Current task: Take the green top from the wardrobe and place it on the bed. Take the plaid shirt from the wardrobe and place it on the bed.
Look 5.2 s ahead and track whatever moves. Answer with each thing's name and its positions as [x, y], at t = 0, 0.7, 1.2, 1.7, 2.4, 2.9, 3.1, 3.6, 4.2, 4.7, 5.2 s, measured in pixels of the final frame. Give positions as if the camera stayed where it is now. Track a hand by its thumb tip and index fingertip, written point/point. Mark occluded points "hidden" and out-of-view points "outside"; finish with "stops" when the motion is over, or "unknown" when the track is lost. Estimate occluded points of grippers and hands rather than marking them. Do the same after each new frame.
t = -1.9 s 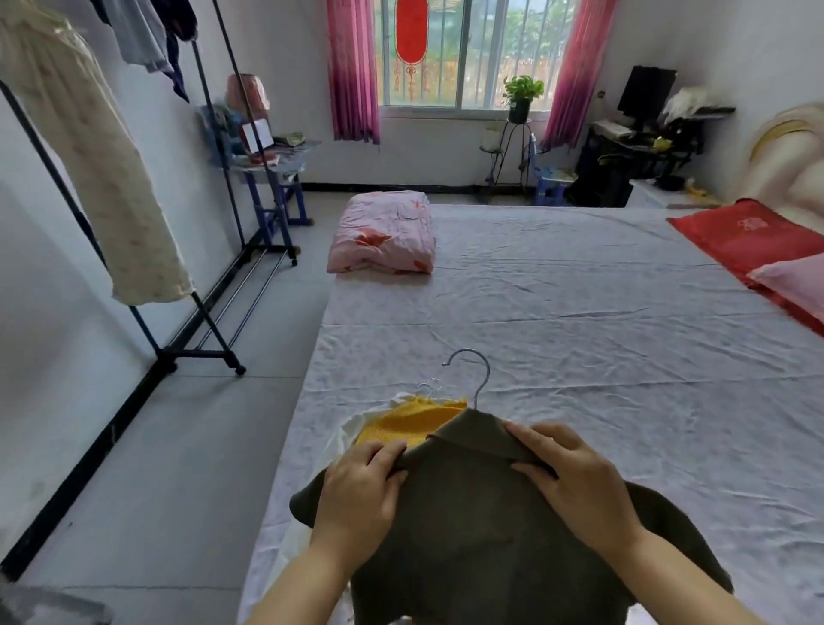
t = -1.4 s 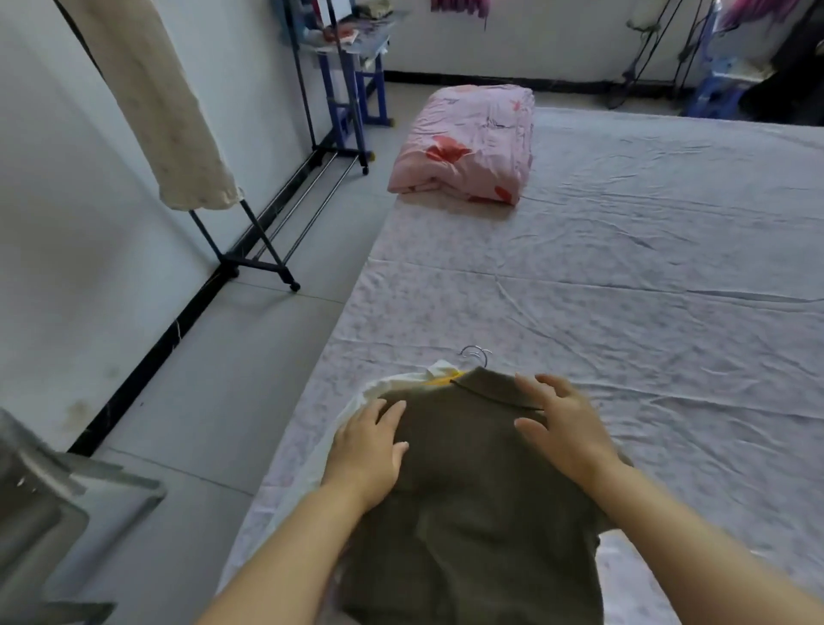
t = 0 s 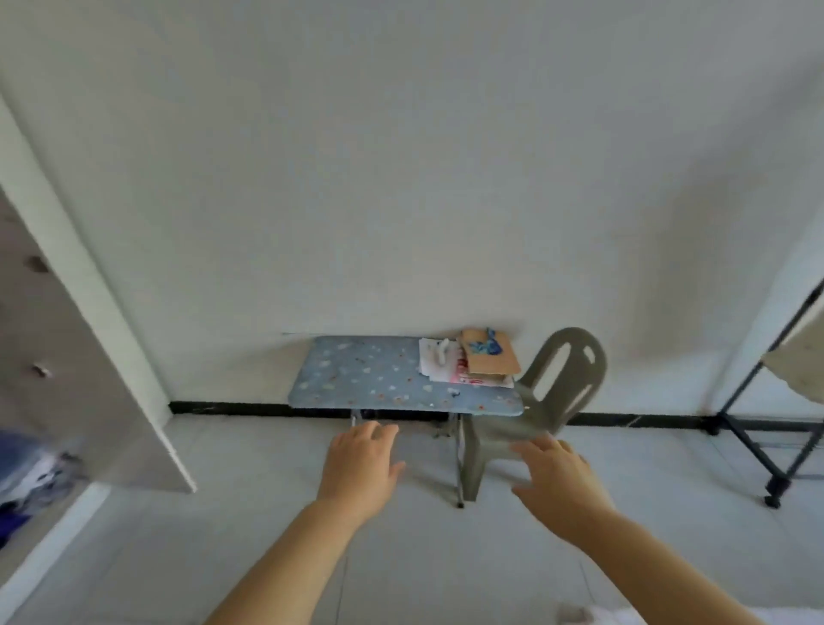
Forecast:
left hand: [404, 453]/[398, 416] outside outside outside outside outside outside outside outside outside outside
right hand: [505, 476]/[501, 437] [52, 435]/[34, 401] outside outside outside outside outside outside outside outside outside

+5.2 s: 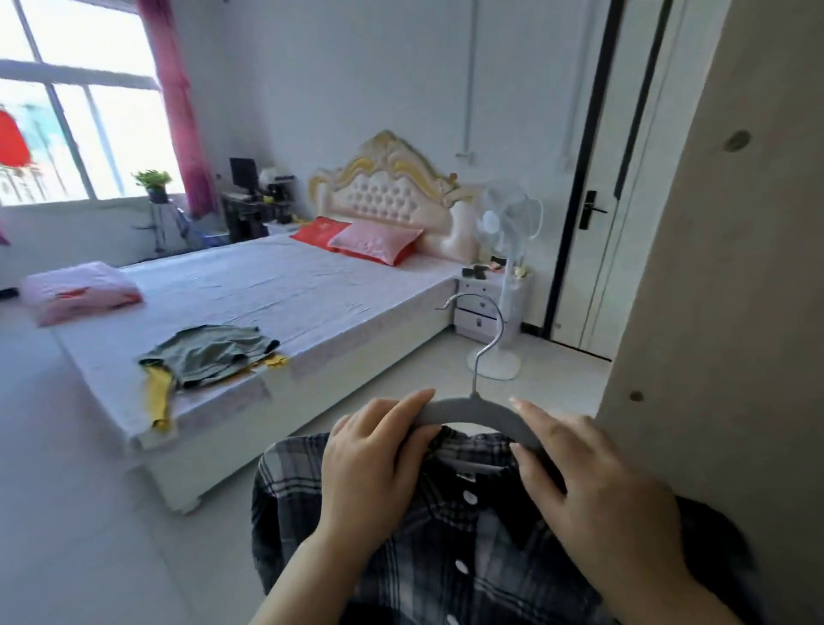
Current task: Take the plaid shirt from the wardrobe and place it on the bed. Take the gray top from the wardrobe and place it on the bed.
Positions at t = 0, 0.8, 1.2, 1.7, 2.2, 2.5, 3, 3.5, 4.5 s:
black and white plaid shirt on hanger: [470, 567] [261, 395] [250, 338] [217, 312] [193, 304] [186, 302] [193, 327] [178, 303] hidden
left hand: [429, 421]/[429, 390] [199, 318]/[193, 306] [202, 287]/[193, 275] [174, 271]/[167, 265] [157, 270]/[151, 266] [153, 274]/[146, 271] [161, 307]/[147, 308] [130, 297]/[115, 298] [225, 399]/[208, 416]
right hand: [522, 446]/[513, 398] [251, 304]/[247, 288] [243, 279]/[238, 262] [208, 267]/[201, 254] [187, 268]/[182, 258] [179, 272]/[173, 265] [187, 302]/[182, 298] [157, 291]/[142, 287] [163, 382]/[130, 396]

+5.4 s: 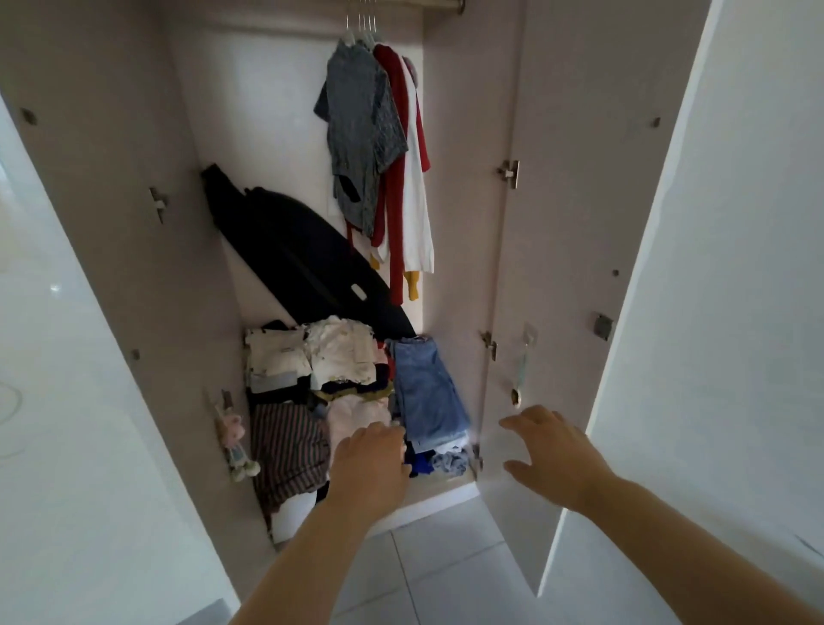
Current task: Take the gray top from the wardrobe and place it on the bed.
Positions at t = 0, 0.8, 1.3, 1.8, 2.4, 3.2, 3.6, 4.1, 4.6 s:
gray speckled top on hanger: [359, 135] [359, 135] [359, 135] [372, 130] [359, 107] [286, 212] [382, 450] stops
left hand: [407, 455]/[403, 428] [371, 239]/[364, 223] [330, 167]/[325, 147] [327, 103]/[320, 82] [322, 98]/[314, 74] [246, 189]/[227, 167] [228, 231]/[209, 204] [279, 351]/[258, 345] [292, 362]/[282, 362]
right hand: [497, 456]/[493, 416] [398, 239]/[391, 220] [345, 124]/[335, 105] [352, 61]/[357, 29] [360, 39]/[369, 12] [285, 171]/[282, 154] [260, 183]/[249, 180] [315, 313]/[311, 316] [323, 328]/[320, 332]

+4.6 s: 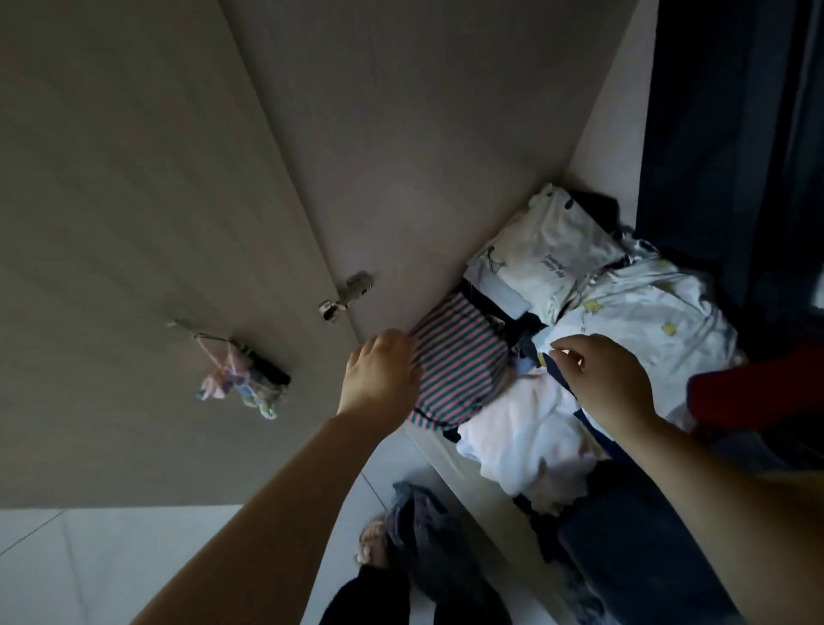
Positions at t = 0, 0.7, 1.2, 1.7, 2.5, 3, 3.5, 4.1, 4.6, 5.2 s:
gray speckled top on hanger: [435, 548] [435, 548] [435, 548] [435, 548] [443, 545] [431, 568] outside outside hidden hidden
left hand: [417, 361]/[415, 338] [409, 492]/[422, 467] [445, 553]/[455, 537] [447, 552]/[457, 539] [439, 551]/[448, 538] [438, 539]/[453, 522] [416, 501]/[430, 484] outside unknown
right hand: [559, 348]/[554, 342] [470, 573]/[470, 583] [471, 611]/[475, 610] [469, 583]/[478, 576] [449, 573]/[456, 572] [454, 559]/[451, 561] [461, 529]/[461, 551] [116, 517]/[32, 470] unknown

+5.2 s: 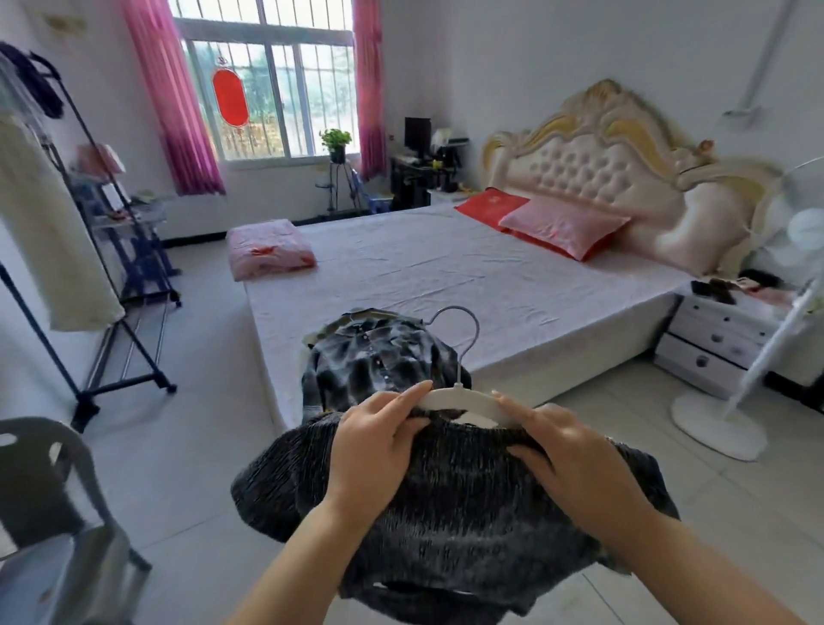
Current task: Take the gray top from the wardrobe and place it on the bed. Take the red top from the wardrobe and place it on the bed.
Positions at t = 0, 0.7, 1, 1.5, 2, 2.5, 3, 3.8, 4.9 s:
gray speckled top on hanger: [457, 515] [410, 312] [383, 296] [372, 290] [369, 298] [351, 290] hidden hidden hidden
left hand: [421, 419]/[426, 381] [379, 287]/[377, 265] [363, 281]/[361, 264] [353, 276]/[350, 268] [343, 282]/[334, 277] [298, 284]/[282, 281] [229, 408]/[195, 419] unknown
right hand: [511, 457]/[497, 393] [427, 290]/[410, 261] [402, 282]/[387, 256] [381, 277]/[369, 265] [373, 287]/[368, 285] [321, 275]/[308, 272] [231, 359]/[201, 364] unknown

